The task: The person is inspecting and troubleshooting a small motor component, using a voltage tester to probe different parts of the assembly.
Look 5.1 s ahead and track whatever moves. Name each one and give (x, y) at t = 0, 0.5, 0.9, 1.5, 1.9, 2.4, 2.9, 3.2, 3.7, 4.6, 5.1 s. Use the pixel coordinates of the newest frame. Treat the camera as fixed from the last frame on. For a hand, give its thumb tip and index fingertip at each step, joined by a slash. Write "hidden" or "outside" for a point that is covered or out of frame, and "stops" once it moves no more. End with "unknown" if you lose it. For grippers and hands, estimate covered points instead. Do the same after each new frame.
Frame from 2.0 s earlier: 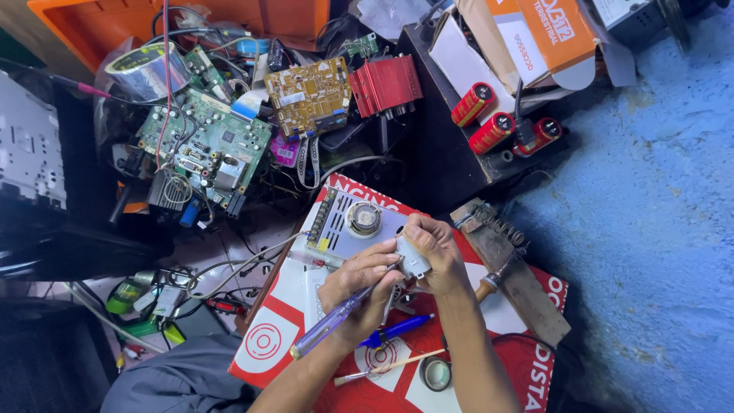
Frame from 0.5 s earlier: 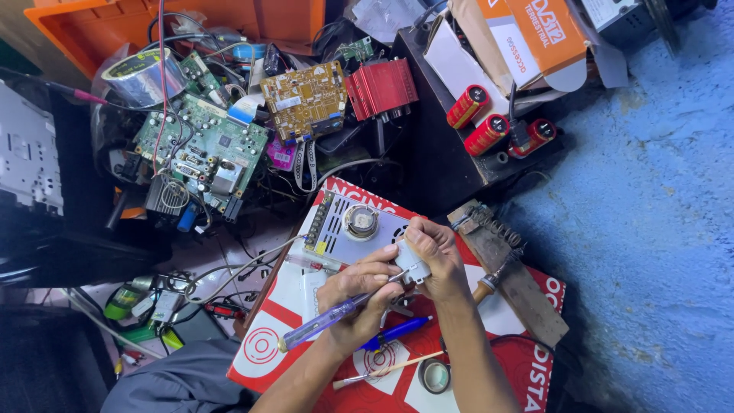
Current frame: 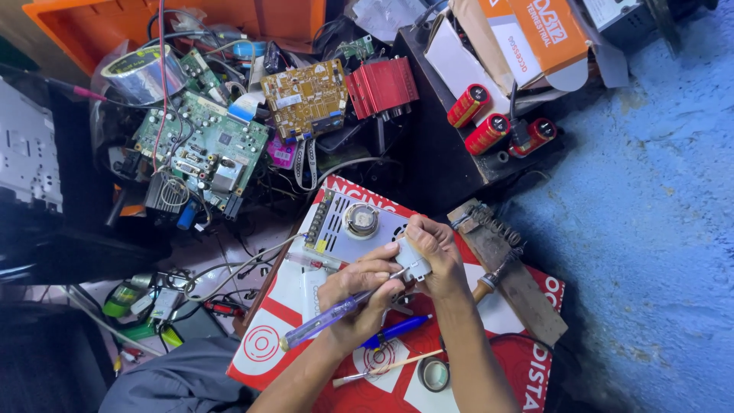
purple voltage tester screwdriver: (329, 317) (327, 317) (327, 330) (340, 326) (340, 326) (343, 322) (347, 320) (354, 324) (423, 283) (367, 267) (372, 294)
small white motor assembly: (413, 260) (412, 258) (426, 259) (448, 259) (452, 261) (455, 263) (453, 262) (461, 259) (488, 230) (455, 223) (462, 223)
left hand: (396, 285)/(386, 283) (395, 281)/(386, 279) (390, 297)/(372, 282) (401, 293)/(382, 276) (400, 292)/(382, 276) (400, 288)/(384, 272) (402, 285)/(387, 270) (397, 280)/(386, 267) (472, 275)/(447, 222) (399, 229)/(394, 209) (404, 259)/(382, 251)
right hand: (411, 229)/(420, 251) (411, 227)/(420, 251) (443, 231)/(434, 253) (473, 234)/(453, 254) (478, 236)/(456, 252) (483, 239)/(459, 253) (480, 245)/(460, 255) (492, 248)/(467, 252) (519, 229)/(479, 226) (491, 213)/(459, 219) (500, 210)/(470, 217)

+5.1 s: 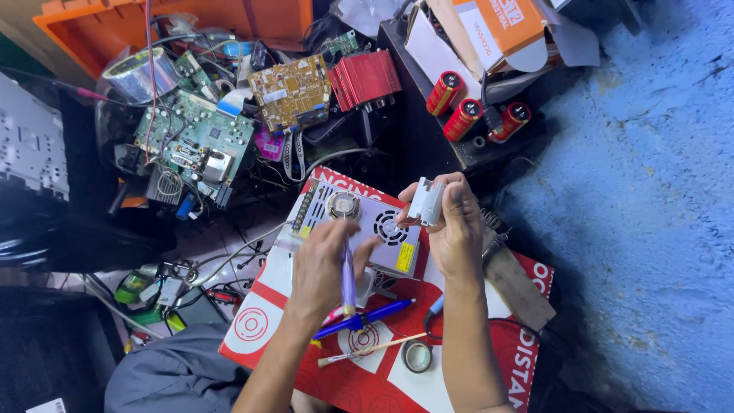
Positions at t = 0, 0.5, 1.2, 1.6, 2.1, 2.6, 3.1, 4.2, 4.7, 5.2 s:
purple voltage tester screwdriver: (347, 273) (364, 311) (327, 199) (354, 194) (364, 199) (366, 200) (358, 197) (335, 173) (342, 165) (341, 170)
small white motor assembly: (427, 202) (427, 206) (424, 209) (430, 207) (426, 207) (434, 204) (462, 197) (437, 217) (462, 221) (457, 231)
white tube housing with oval opening: (365, 286) (368, 279) (374, 171) (403, 167) (400, 167) (406, 168) (420, 174) (416, 165) (405, 183) (404, 193)
left hand: (378, 240)/(359, 234) (379, 286)/(356, 281) (373, 167)/(358, 160) (408, 164)/(395, 153) (409, 166)/(397, 147) (414, 173)/(404, 145) (409, 171)/(420, 149) (389, 147)/(408, 134) (398, 152)/(425, 154) (398, 154)/(430, 157)
right hand: (461, 188)/(435, 196) (452, 190)/(430, 202) (451, 189)/(430, 185) (453, 191)/(434, 160) (449, 189)/(430, 160) (460, 182)/(432, 154) (480, 176)/(438, 167) (461, 201)/(431, 186) (488, 199)/(449, 177) (481, 207)/(434, 194)

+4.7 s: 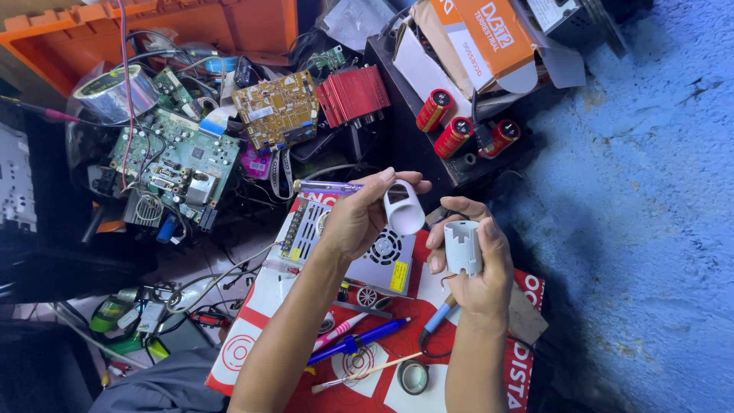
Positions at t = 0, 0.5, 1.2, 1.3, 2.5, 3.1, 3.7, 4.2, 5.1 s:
purple voltage tester screwdriver: (336, 188) (335, 194) (343, 198) (343, 198) (361, 247) (375, 277) (366, 268) (368, 252) (372, 216)
small white motor assembly: (462, 247) (458, 257) (455, 257) (455, 256) (487, 224) (491, 228) (495, 231) (494, 247) (483, 287)
white tube housing with oval opening: (403, 208) (402, 219) (405, 223) (405, 222) (447, 206) (459, 219) (457, 218) (450, 209) (421, 251)
left hand: (393, 175)/(421, 175) (394, 177)/(426, 179) (402, 183)/(432, 182) (402, 182)/(432, 181) (420, 209)/(435, 184) (431, 230)/(451, 199) (428, 225)/(447, 197) (409, 203)/(422, 192) (431, 228)/(443, 234)
right hand: (488, 224)/(447, 200) (481, 233)/(432, 218) (479, 233)/(429, 220) (478, 233)/(430, 219) (495, 199)/(462, 199) (487, 198)/(464, 206) (498, 203)/(468, 205) (518, 219)/(474, 209) (503, 258)/(433, 239)

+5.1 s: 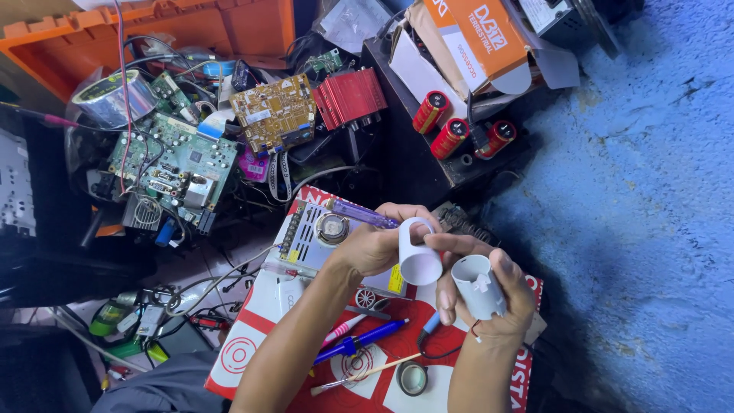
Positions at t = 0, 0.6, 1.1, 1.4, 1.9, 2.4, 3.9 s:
purple voltage tester screwdriver: (369, 217) (368, 217) (380, 269) (395, 276) (406, 293) (394, 293) (395, 307)
small white motor assembly: (479, 287) (479, 283) (496, 214) (503, 212) (499, 207) (496, 206) (489, 210)
white tube housing with oval opening: (419, 251) (420, 250) (433, 214) (444, 218) (458, 220) (457, 221) (446, 235)
left hand: (428, 228)/(440, 234) (430, 227)/(442, 232) (400, 203)/(411, 192) (406, 211)/(417, 201) (418, 225)/(442, 211) (417, 229)/(444, 209) (405, 237)/(429, 225)
right hand: (499, 258)/(430, 239) (499, 254)/(432, 237) (531, 214)/(501, 183) (540, 216)/(509, 184) (528, 208)/(504, 185) (527, 206)/(501, 183) (515, 206)/(491, 187)

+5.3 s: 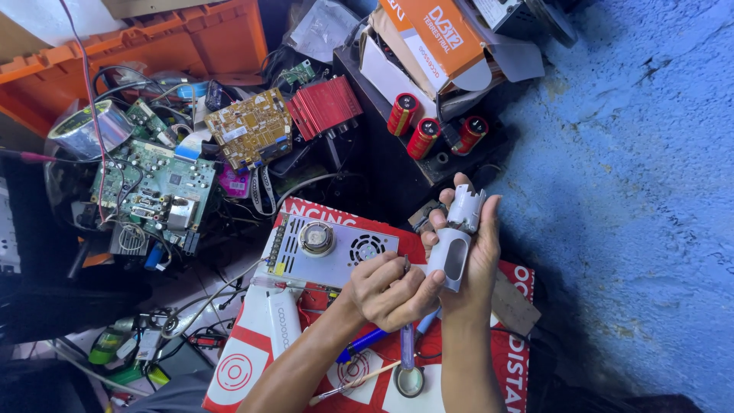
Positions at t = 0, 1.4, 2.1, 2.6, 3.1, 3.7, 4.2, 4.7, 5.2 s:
purple voltage tester screwdriver: (407, 333) (323, 257) (353, 265) (354, 282) (367, 314) (369, 321) (362, 316) (355, 321) (367, 334)
small white motor assembly: (464, 209) (449, 220) (459, 222) (452, 225) (445, 227) (441, 230) (437, 230) (445, 228) (451, 232)
white tube housing with oval opening: (448, 258) (444, 274) (451, 275) (446, 279) (444, 282) (442, 285) (440, 286) (440, 280) (447, 284)
left hand: (428, 281)/(443, 276) (391, 249)/(404, 234) (420, 256)/(409, 252) (428, 268)/(411, 262) (443, 294)/(414, 276) (438, 291)/(420, 280) (435, 291)/(415, 279) (415, 301)/(404, 288) (438, 304)/(416, 289)
right hand: (497, 198)/(460, 178) (474, 203)/(434, 183) (486, 205)/(444, 185) (478, 209)/(436, 191) (467, 212)/(429, 197) (464, 213)/(425, 202) (460, 212)/(422, 204) (466, 221)/(434, 205) (469, 224)/(445, 206)

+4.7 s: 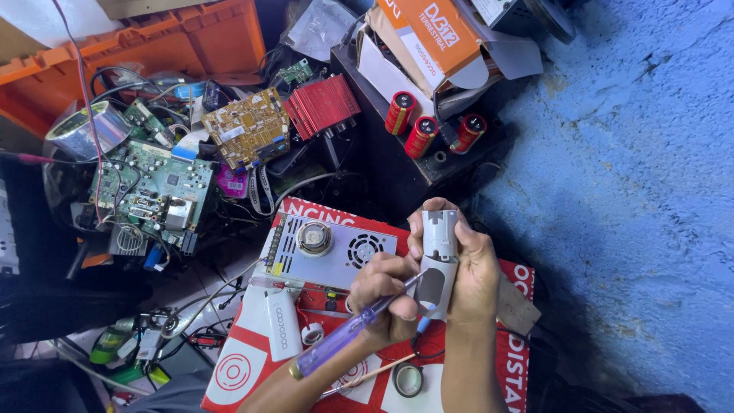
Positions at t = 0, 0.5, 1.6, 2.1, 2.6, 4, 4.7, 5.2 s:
purple voltage tester screwdriver: (347, 330) (360, 344) (366, 350) (365, 345) (358, 343) (350, 313) stops
left hand: (408, 310)/(398, 296) (431, 314)/(411, 297) (443, 313)/(421, 299) (441, 307)/(421, 296) (431, 312)/(413, 296) (425, 290)/(406, 279) (427, 281)/(410, 281) (421, 279)/(407, 281)

